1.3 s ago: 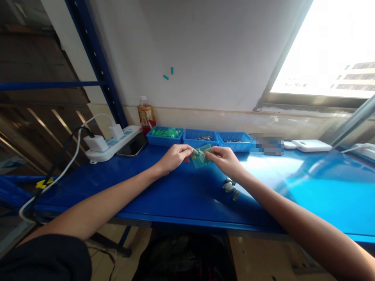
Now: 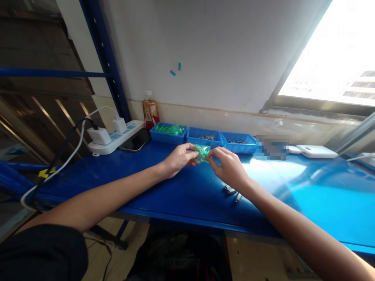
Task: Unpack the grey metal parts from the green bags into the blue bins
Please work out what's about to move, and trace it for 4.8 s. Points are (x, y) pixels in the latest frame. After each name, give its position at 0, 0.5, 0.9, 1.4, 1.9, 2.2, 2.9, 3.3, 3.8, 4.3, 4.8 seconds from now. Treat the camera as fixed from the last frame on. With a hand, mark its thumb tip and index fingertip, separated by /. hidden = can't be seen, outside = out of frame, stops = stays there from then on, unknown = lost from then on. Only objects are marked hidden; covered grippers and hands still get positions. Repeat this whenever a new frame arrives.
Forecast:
green plastic bag: (202, 154) (209, 152) (203, 146) (211, 150) (200, 142) (210, 150) (166, 117) (149, 117) (158, 124) hidden hidden
grey metal cylinder: hidden hidden hidden hidden hidden hidden hidden hidden (228, 177) (218, 171) (212, 169)
left hand: (202, 154)/(200, 153) (206, 162)/(205, 159) (197, 146)/(199, 150) (205, 157)/(207, 155) (193, 141)/(195, 143) (204, 156)/(206, 158) (164, 118)/(162, 120) (147, 119)/(143, 117) (159, 123)/(157, 122) (165, 127)/(158, 129) (168, 127)/(158, 134)
right hand: (209, 159)/(207, 160) (208, 152)/(205, 156) (208, 159)/(202, 150) (208, 152)/(207, 157) (208, 154)/(204, 150) (211, 147)/(211, 164) (204, 164)/(196, 156) (205, 175)/(197, 166) (226, 187)/(223, 178) (213, 175)/(211, 171) (205, 174)/(204, 173)

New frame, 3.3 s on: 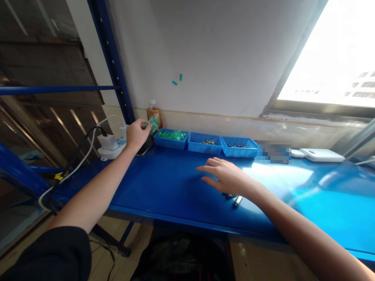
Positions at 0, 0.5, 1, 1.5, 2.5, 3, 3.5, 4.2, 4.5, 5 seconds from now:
green plastic bag: (152, 124) (161, 130) hidden hidden hidden hidden hidden hidden hidden hidden
grey metal cylinder: hidden (227, 180) (218, 175) (212, 172) (202, 165) (204, 164) (202, 162) (202, 163) (204, 163) (216, 137)
left hand: (151, 125)/(147, 124) (161, 129)/(160, 128) (168, 133)/(161, 134) (170, 132)/(161, 139) (200, 169)/(202, 165) (202, 166)/(200, 164) (201, 165)/(201, 162) (202, 167)/(202, 162) (201, 164)/(201, 164) (210, 183)/(216, 169)
right hand: (205, 178)/(197, 169) (226, 190)/(223, 182) (213, 178)/(211, 175) (205, 177)/(204, 176) (204, 169)/(205, 166) (206, 168)/(204, 164) (204, 166)/(205, 165) (205, 164)/(204, 164) (204, 166)/(204, 162) (217, 143)/(220, 140)

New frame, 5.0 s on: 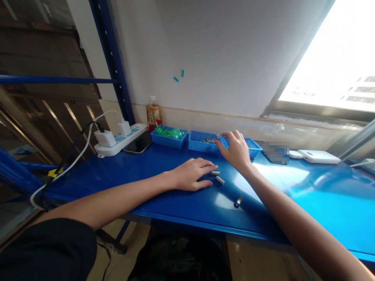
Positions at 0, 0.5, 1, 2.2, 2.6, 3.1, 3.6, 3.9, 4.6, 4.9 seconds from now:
grey metal cylinder: (216, 173) (202, 169) (202, 162) (203, 160) (201, 157) (200, 160) (216, 132) hidden hidden hidden
grey metal cylinder: (220, 180) (220, 180) (220, 180) (220, 180) (220, 180) (220, 180) (220, 180) (220, 180) (201, 164) (201, 165)
grey metal cylinder: (238, 203) (238, 203) (238, 203) (238, 203) (238, 203) (238, 203) (238, 203) (237, 195) (216, 177) (208, 170)
left hand: (211, 183)/(217, 169) (203, 174)/(201, 170) (202, 172)/(203, 166) (199, 160)/(201, 162) (200, 164)/(202, 159) (201, 163)/(202, 164) (221, 180)/(224, 166) (244, 208)/(256, 199) (197, 163)/(202, 161) (198, 166)/(199, 165)
right hand: (219, 142)/(221, 139) (206, 166)/(205, 163) (207, 167)/(202, 159) (203, 163)/(203, 159) (206, 158)/(205, 162) (205, 161)/(205, 163) (224, 138)/(227, 133) (231, 144)/(231, 143) (205, 166)/(203, 160) (207, 172)/(206, 166)

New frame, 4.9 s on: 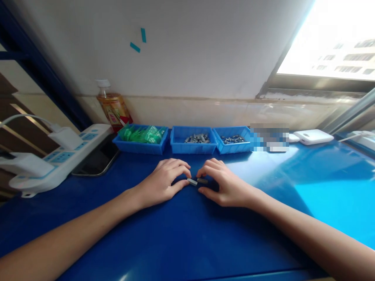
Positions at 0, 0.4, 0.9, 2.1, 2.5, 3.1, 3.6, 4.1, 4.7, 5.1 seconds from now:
grey metal cylinder: (202, 181) (202, 177) (203, 178) hidden hidden (193, 180) (195, 176) (195, 174) hidden hidden
left hand: (188, 182)/(190, 179) (190, 180)/(189, 178) (193, 181)/(190, 178) (193, 180)/(194, 173) (190, 172)/(190, 179) (196, 188)/(191, 181) (192, 178)/(194, 178) (193, 178)/(192, 182) (194, 187)/(195, 185) (191, 186)/(194, 182)
right hand: (202, 190)/(199, 181) (202, 181)/(199, 179) (200, 183)/(200, 181) (200, 175)/(200, 178) (199, 177)/(198, 175) (197, 186)/(194, 179) (197, 182)/(196, 182) (197, 184)/(195, 178) (220, 148)/(226, 131) (225, 143)/(231, 146)

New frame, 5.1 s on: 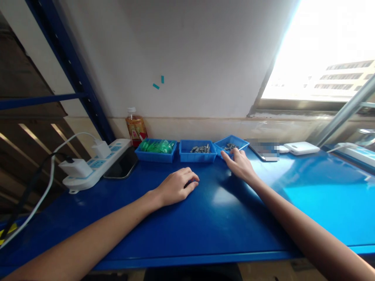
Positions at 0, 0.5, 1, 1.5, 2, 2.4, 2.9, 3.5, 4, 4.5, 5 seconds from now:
blue plastic bin for metal cylinders: (197, 151) (201, 154) (206, 159) (203, 155) (191, 152) (193, 155) (191, 155) (192, 157) (195, 156) (193, 154) (192, 155)
blue plastic bin of small dark parts: (231, 148) (235, 150) (235, 153) (233, 153) (229, 154) (226, 155) (225, 154) (229, 155) (227, 157) stops
pile of grey metal cylinders: (200, 149) (203, 152) (209, 159) (203, 156) (191, 153) (194, 157) (192, 157) (195, 160) (197, 161) (201, 169) (203, 170)
left hand: (197, 185)/(200, 184) (196, 163)/(196, 156) (216, 181)/(205, 164) (198, 169)/(195, 163) (185, 160)/(187, 155) (189, 162)/(193, 158) (185, 161)/(189, 158) (191, 162)/(190, 161) (198, 163)/(196, 156) (196, 166)/(199, 159) (196, 166)/(191, 149)
right hand: (223, 153)/(229, 157) (242, 153)/(242, 153) (246, 148)/(244, 145) (241, 150)/(241, 148) (234, 150)/(235, 146) (234, 150)/(234, 147) (239, 152)/(236, 151) (244, 151)/(241, 150) (243, 154)/(239, 152) (243, 155)/(238, 155) (239, 157)/(238, 164)

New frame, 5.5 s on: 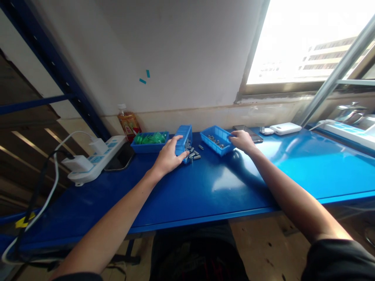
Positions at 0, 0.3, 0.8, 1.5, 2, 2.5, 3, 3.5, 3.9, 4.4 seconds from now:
blue plastic bin for metal cylinders: (184, 142) (183, 141) (184, 140) (184, 139) (184, 140) (190, 132) (197, 131) (192, 138) (189, 139) (189, 133)
blue plastic bin of small dark parts: (217, 140) (216, 140) (216, 142) (217, 140) (223, 136) (220, 134) (225, 133) stops
left hand: (187, 152)/(184, 137) (188, 152)/(187, 137) (188, 153)/(188, 137) (184, 154)/(188, 140) (185, 154)/(187, 140) (184, 130)/(185, 125) (189, 123)/(190, 122) (185, 131)/(185, 128) (181, 133)/(175, 124) (185, 126)/(179, 122)
right hand: (231, 139)/(227, 139) (230, 140)/(227, 139) (230, 141)/(226, 140) (231, 136)/(227, 134) (236, 128)/(232, 126) (236, 129)/(229, 124) (242, 127)/(245, 119) (241, 130)/(240, 125) (240, 130)/(242, 128) (240, 131)/(237, 128)

